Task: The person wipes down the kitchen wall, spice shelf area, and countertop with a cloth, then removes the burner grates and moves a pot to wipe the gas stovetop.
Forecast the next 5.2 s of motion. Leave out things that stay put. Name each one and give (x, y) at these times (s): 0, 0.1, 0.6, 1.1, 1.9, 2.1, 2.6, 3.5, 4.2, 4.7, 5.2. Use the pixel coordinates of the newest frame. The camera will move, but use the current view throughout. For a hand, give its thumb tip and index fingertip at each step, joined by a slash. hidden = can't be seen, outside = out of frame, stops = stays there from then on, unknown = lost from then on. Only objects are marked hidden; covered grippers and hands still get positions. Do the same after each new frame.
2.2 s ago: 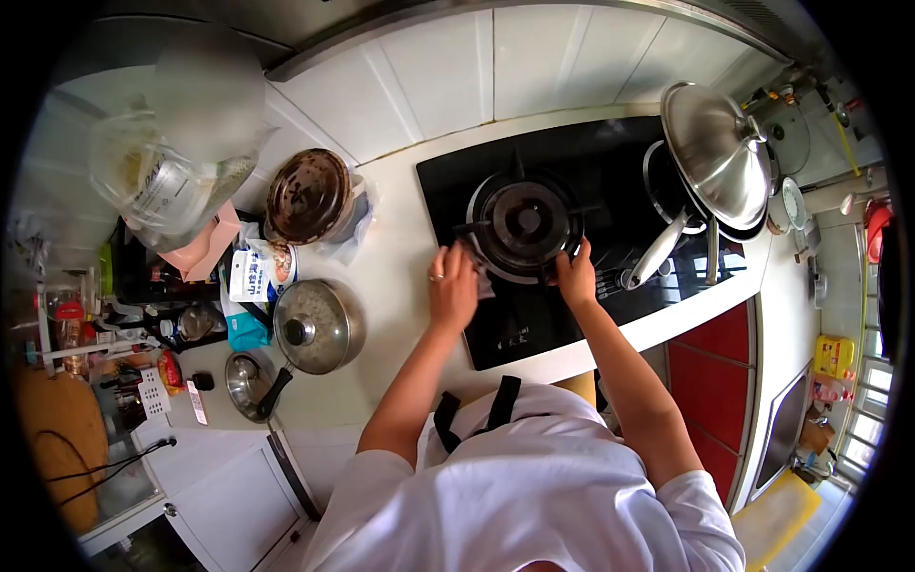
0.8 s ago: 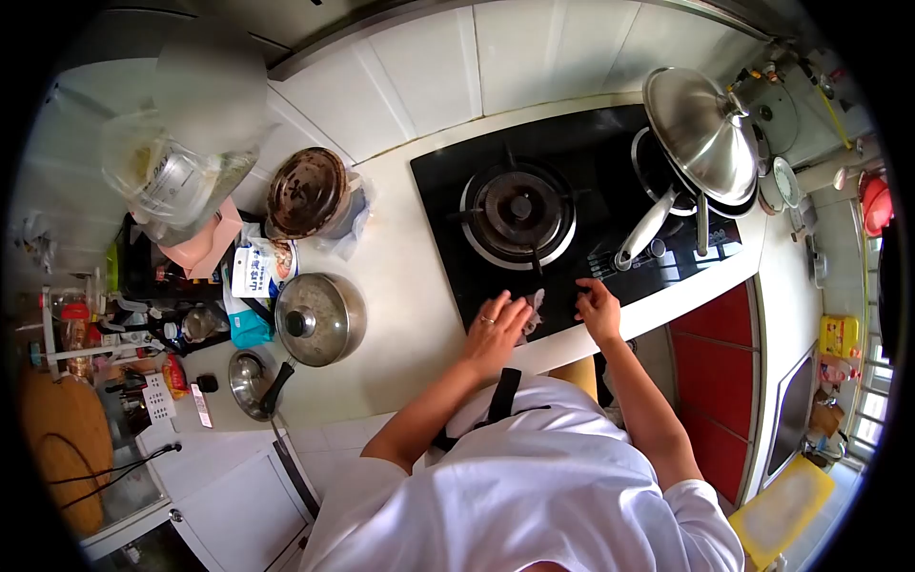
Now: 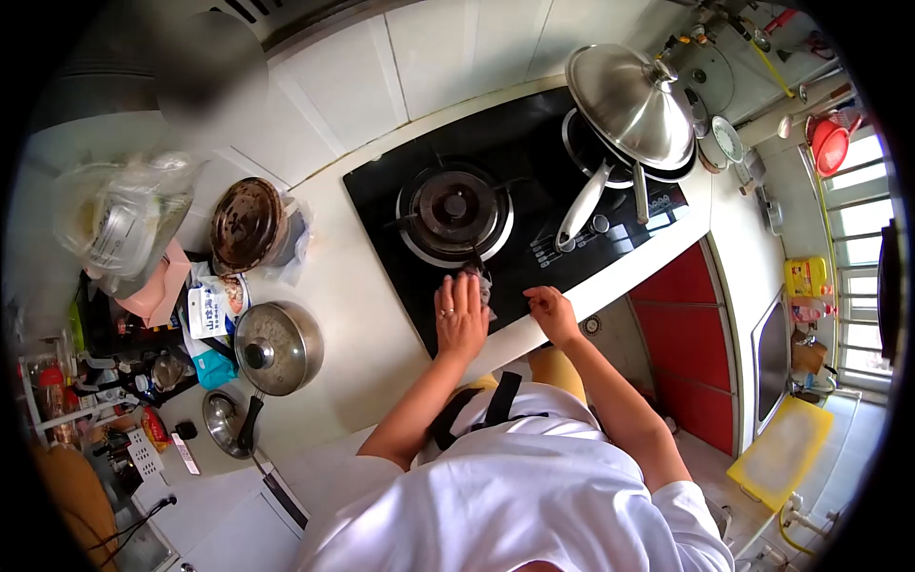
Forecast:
pinkish-gray cloth: (478, 287) (490, 290) (506, 291) (517, 233) (534, 292) (495, 313) (488, 326) (406, 249) (528, 285) (598, 257) (629, 246)
left hand: (485, 310)/(473, 275) (502, 317)/(491, 280) (472, 312)/(461, 285) (475, 314)/(463, 286) (474, 311)/(460, 287) (484, 327)/(462, 305) (474, 324)/(477, 290) (410, 253)/(409, 247) (558, 287)/(540, 258) (612, 285)/(610, 243) (611, 283)/(619, 250)
right hand: (533, 305)/(526, 293) (535, 312)/(527, 299) (504, 320)/(499, 281) (501, 266)/(506, 225) (531, 313)/(525, 275) (500, 337)/(489, 316) (494, 302)/(472, 306) (573, 308)/(569, 295) (596, 311)/(587, 305) (620, 293)/(614, 282) (626, 282)/(624, 260)

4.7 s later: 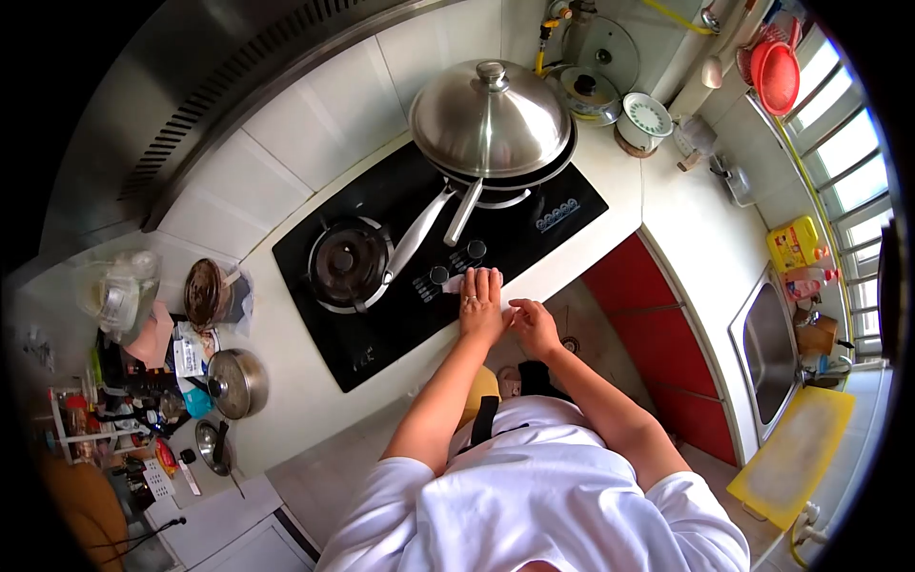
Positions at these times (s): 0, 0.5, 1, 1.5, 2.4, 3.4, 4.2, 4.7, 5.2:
pinkish-gray cloth: (463, 285) (486, 269) (507, 252) (564, 196) (560, 214) stops
stacked woks with domed steel lid: (492, 124) (492, 124) (492, 124) (492, 124) (490, 125) (361, 200) (315, 250) stops
left hand: (511, 308)/(492, 267) (497, 307)/(495, 272) (448, 318)/(457, 301) (480, 321)/(490, 313) (442, 225)/(440, 218) (359, 339)/(348, 341) (325, 377)/(319, 377) (322, 377)/(317, 372) (275, 347)/(249, 321)
right hand: (515, 315)/(510, 305) (512, 304)/(501, 282) (519, 289)/(511, 268) (555, 229)/(557, 207) (558, 160)/(551, 154) (451, 213)/(439, 198) (386, 253)/(381, 238) (393, 237)/(393, 233) (527, 186)/(538, 171)

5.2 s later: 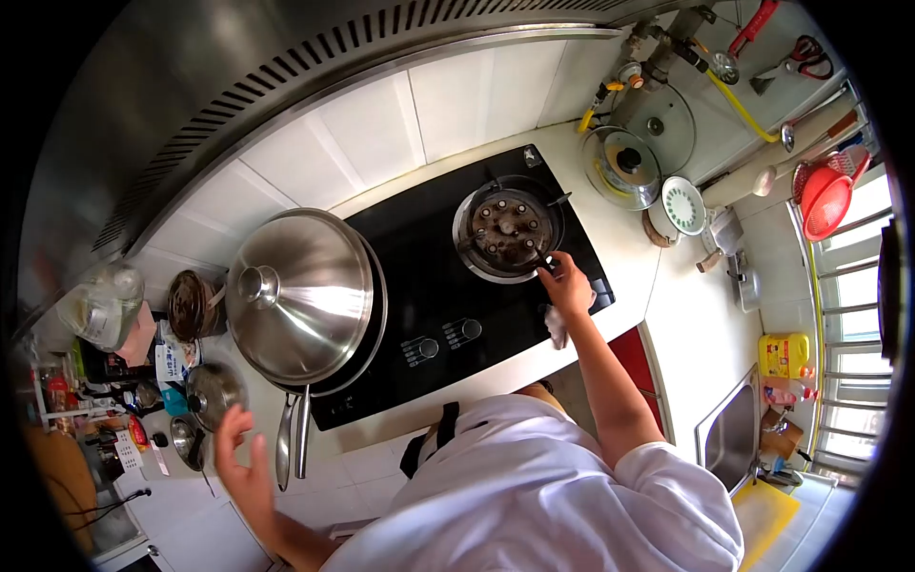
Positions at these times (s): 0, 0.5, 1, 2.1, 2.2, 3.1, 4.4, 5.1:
pinkish-gray cloth: (560, 322) (560, 322) (560, 322) (560, 322) (577, 297) (460, 259) (475, 196) (529, 197)
black burner grate: (512, 226) (511, 226) (514, 222) (634, 279) (630, 279) (629, 270) stops
left hand: (262, 436)/(236, 406) (465, 263)/(448, 240) (473, 234)/(470, 226) (609, 286)/(610, 274) (594, 284)/(586, 259) (477, 278)/(466, 252) (471, 203)/(474, 191) (520, 199)/(529, 189)
right hand: (539, 271)/(554, 254) (545, 264)/(547, 253) (551, 257)/(550, 246) (654, 323)/(654, 314) (657, 321)/(658, 312) (649, 315)/(651, 304) (554, 300)/(561, 275) (554, 301)/(561, 276)

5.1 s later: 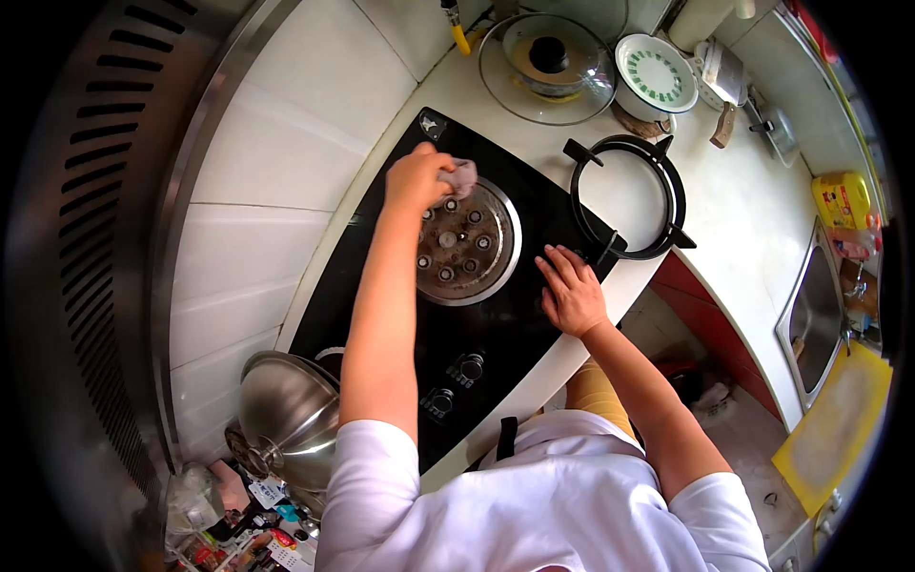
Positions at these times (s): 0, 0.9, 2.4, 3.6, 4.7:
pinkish-gray cloth: (455, 177) (489, 192) (464, 304) (474, 296) (427, 301)
left hand: (446, 187)/(448, 169) (509, 201)/(507, 193) (472, 323)/(464, 301) (483, 308)/(479, 282) (440, 302)/(442, 293)

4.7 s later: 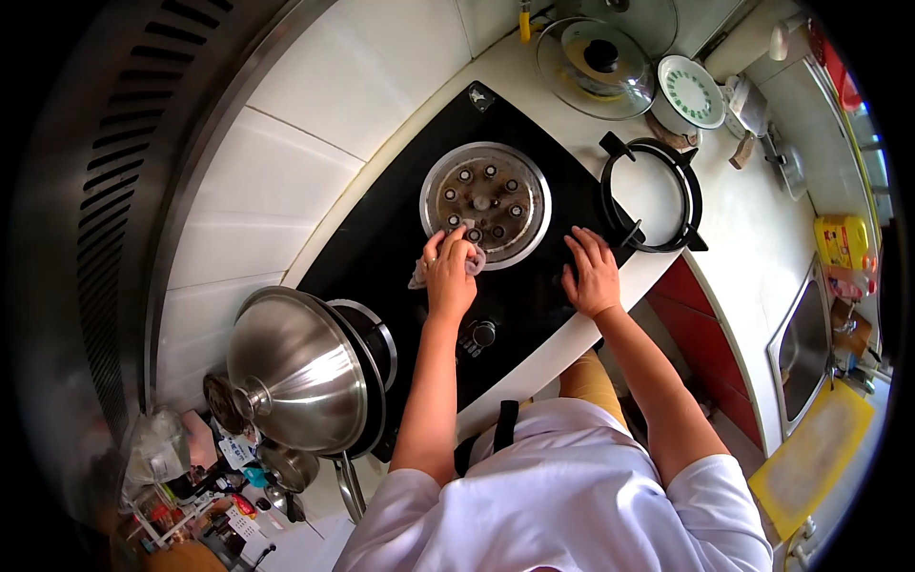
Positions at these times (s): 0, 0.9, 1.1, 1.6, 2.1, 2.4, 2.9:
pinkish-gray cloth: (450, 260) (422, 234) (426, 242) (424, 231) (425, 184) (433, 178) (440, 169)
left hand: (463, 264)/(469, 253) (435, 236)/(442, 232) (438, 252)/(445, 244) (434, 241)/(445, 224) (428, 201)/(425, 174) (443, 186)/(442, 165) (450, 187)/(445, 176)

